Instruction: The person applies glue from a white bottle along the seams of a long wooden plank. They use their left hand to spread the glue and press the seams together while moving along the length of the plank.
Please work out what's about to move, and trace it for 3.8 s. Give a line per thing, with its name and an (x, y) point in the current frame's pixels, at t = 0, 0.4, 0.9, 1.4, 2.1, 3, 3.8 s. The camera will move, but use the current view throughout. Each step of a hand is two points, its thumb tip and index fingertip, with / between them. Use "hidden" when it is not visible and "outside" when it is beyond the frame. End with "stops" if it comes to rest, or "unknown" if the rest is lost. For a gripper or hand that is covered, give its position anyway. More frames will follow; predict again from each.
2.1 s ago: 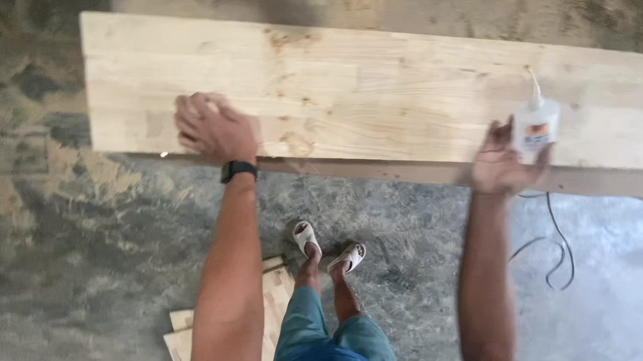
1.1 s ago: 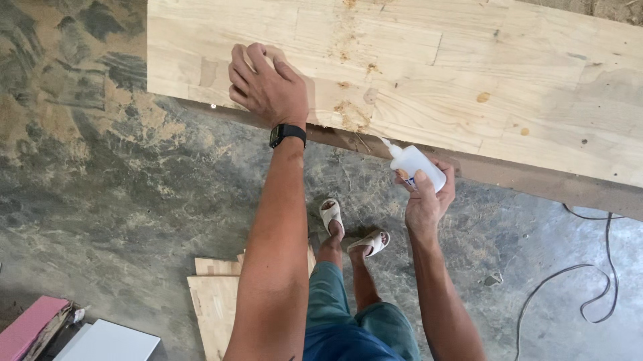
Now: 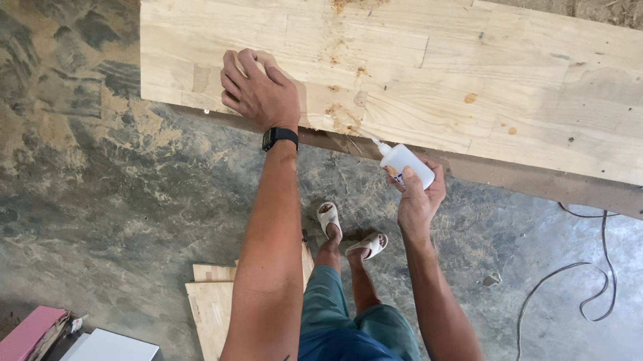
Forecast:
white plastic glue bottle: (406, 166) (406, 166) (409, 168) (587, 189) outside outside outside
left hand: (267, 67)/(255, 56) (266, 65)/(256, 56) (269, 58)/(254, 56) (271, 67)/(261, 62) (299, 78)/(281, 60) outside outside
right hand: (407, 171)/(416, 162) (408, 171)/(416, 161) (414, 173)/(422, 164) (551, 181)/(593, 173) outside outside outside

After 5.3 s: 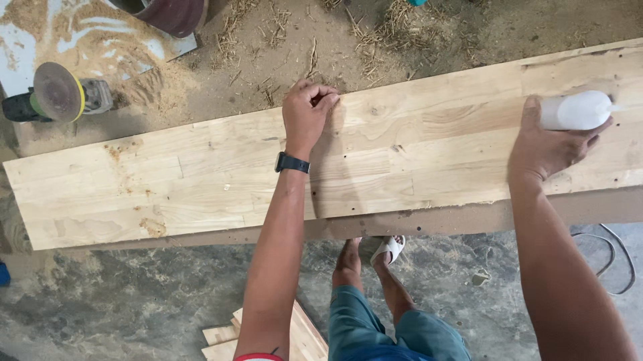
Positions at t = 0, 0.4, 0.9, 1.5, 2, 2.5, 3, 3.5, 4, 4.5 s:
left hand: (337, 96)/(336, 94) (332, 96)/(334, 93) (336, 97)/(338, 94) (333, 110)/(329, 85) (341, 116)/(338, 94) (345, 118)/(340, 92) (350, 120)/(350, 98) (350, 121)/(341, 90) (352, 120)/(338, 88) (352, 119)/(331, 84)

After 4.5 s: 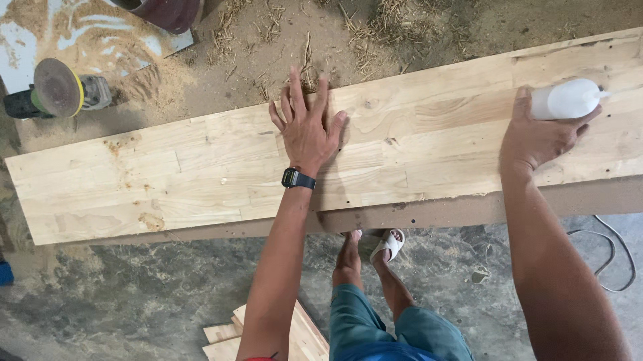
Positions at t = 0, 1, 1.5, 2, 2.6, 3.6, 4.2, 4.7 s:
white plastic glue bottle: (567, 100) (569, 95) (507, 119) (372, 146) (367, 143) (382, 139) (532, 99) (539, 114)
left hand: (345, 111)/(324, 77) (272, 142)/(235, 124) (241, 161)/(205, 152) (239, 161)/(203, 151) (239, 160)/(203, 151) (241, 163)/(203, 151) (238, 162)/(198, 152) (135, 51)/(129, 35)
right hand: (525, 87)/(602, 107) (530, 84)/(605, 103) (470, 123)/(506, 103) (362, 160)/(373, 151) (357, 155)/(369, 154) (372, 158)/(385, 140) (502, 92)/(564, 101) (523, 102)/(543, 130)

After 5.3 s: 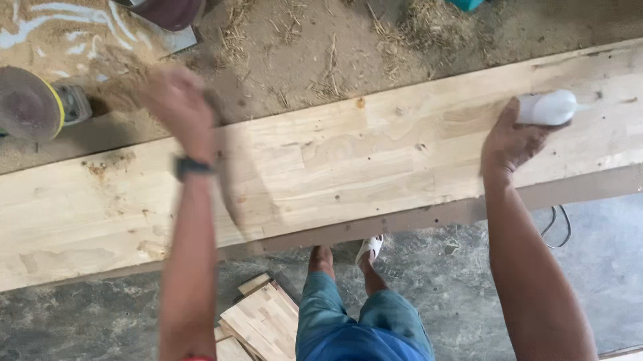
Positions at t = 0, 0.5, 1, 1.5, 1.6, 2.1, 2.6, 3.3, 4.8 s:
white plastic glue bottle: (548, 108) (541, 94) (536, 91) (536, 90) (535, 90) (535, 91) (533, 92) (534, 89) (529, 105)
left hand: (188, 83)/(188, 77) (374, 159)/(365, 161) (376, 159)/(375, 161) (374, 153)/(368, 150) (379, 155)/(365, 151) (375, 152)/(366, 154) (373, 155)/(360, 155) (372, 169)/(369, 150) (30, 17)/(51, 30)
right hand: (516, 98)/(574, 120) (512, 89)/(568, 105) (504, 85)/(565, 102) (505, 87)/(564, 102) (504, 86)/(564, 102) (504, 87)/(564, 103) (502, 88)/(561, 106) (502, 86)/(561, 102) (509, 95)/(533, 108)

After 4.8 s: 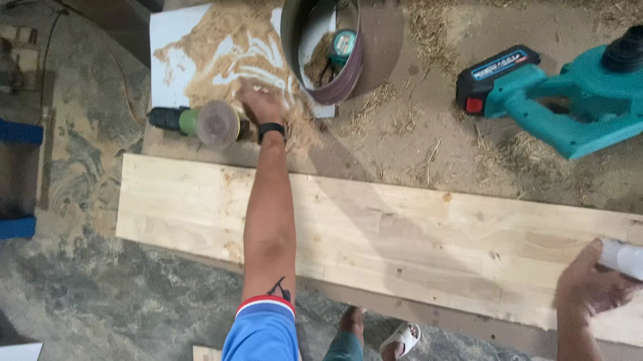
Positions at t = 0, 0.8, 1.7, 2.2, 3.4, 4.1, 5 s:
white plastic glue bottle: (622, 259) (633, 263) (628, 243) (625, 243) (622, 244) (618, 246) (637, 269)
left hand: (242, 79)/(247, 88) (345, 186)/(362, 187) (441, 248)/(440, 248) (443, 239)/(425, 201) (435, 265)/(431, 233) (426, 293)/(424, 254) (339, 236)/(322, 217)
right hand: (600, 241)/(627, 263) (595, 242)/outside (590, 229)/outside (588, 227)/outside (583, 227)/outside (586, 226)/outside (592, 253)/outside

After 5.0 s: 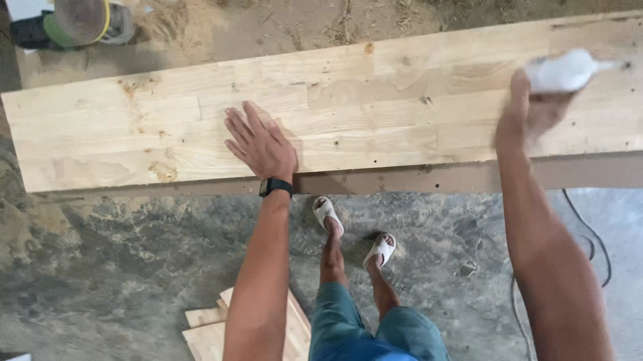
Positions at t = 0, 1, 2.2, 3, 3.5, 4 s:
white plastic glue bottle: (561, 72) (404, 166) (428, 152) (403, 168) (398, 163) (397, 162)
right hand: (520, 71)/(581, 67) (398, 173)/(403, 175) (421, 172)/(419, 170) (395, 178)/(396, 172) (393, 169)/(396, 172) (393, 169)/(394, 171)

